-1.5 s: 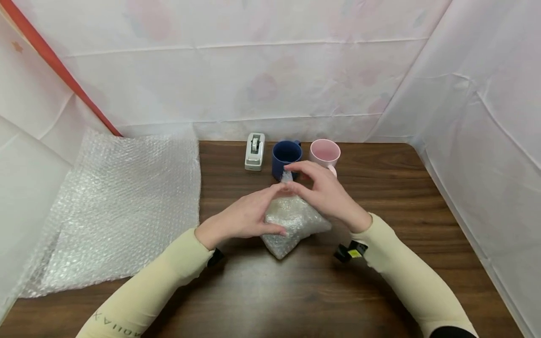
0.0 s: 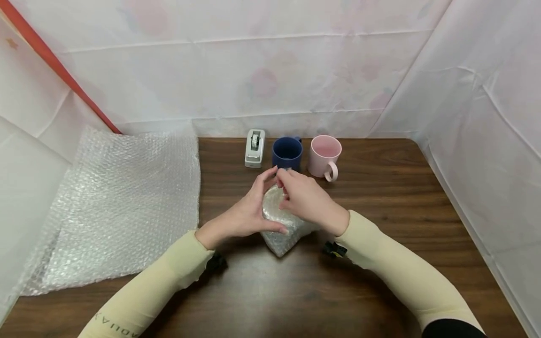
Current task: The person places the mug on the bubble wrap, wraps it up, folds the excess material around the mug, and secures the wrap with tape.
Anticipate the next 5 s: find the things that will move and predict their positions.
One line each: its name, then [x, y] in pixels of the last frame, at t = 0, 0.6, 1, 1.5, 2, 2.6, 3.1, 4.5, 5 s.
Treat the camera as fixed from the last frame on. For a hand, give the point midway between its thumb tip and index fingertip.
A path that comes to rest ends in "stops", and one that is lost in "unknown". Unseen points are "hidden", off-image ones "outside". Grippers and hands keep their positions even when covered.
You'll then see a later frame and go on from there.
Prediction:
left hand: [274, 199] [275, 211] stops

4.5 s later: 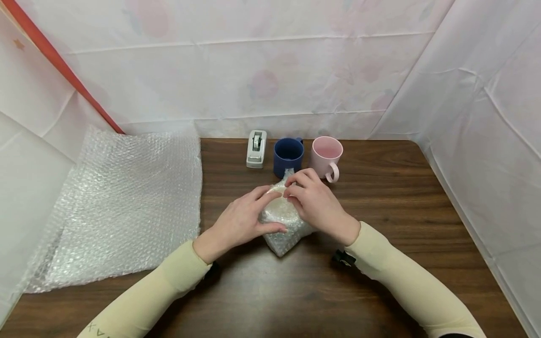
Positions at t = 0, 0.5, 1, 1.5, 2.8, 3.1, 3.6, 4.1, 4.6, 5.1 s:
right hand: [281, 196] [279, 193] [280, 194] [282, 194] [292, 192] [283, 192] [282, 200] [285, 201] [287, 193] [292, 194]

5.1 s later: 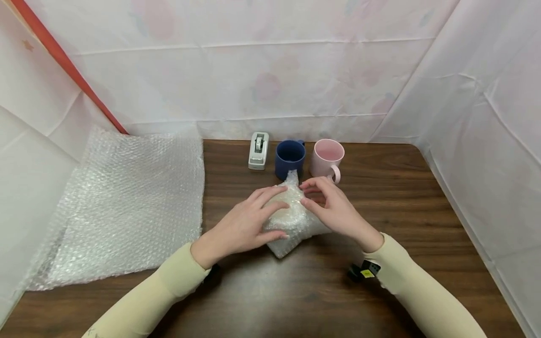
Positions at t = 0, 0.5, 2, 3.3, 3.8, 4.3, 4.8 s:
cream mug in bubble wrap: [291, 217] [290, 218] [315, 217] [392, 218] [406, 205] stops
left hand: [280, 222] [271, 220] [302, 218] [222, 190] [198, 175] [198, 179] [195, 180]
right hand: [294, 195] [298, 211] [306, 228] [389, 235] [400, 218] [401, 208] [415, 201]

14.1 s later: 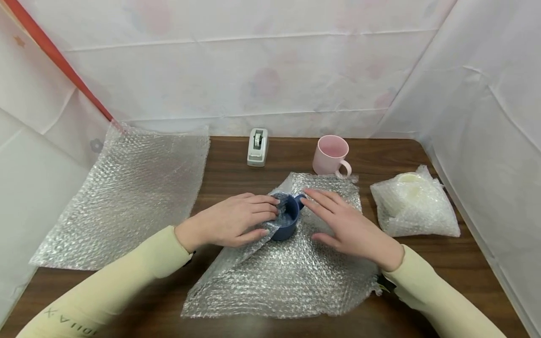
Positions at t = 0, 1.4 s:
right hand: [300, 219] [279, 211]

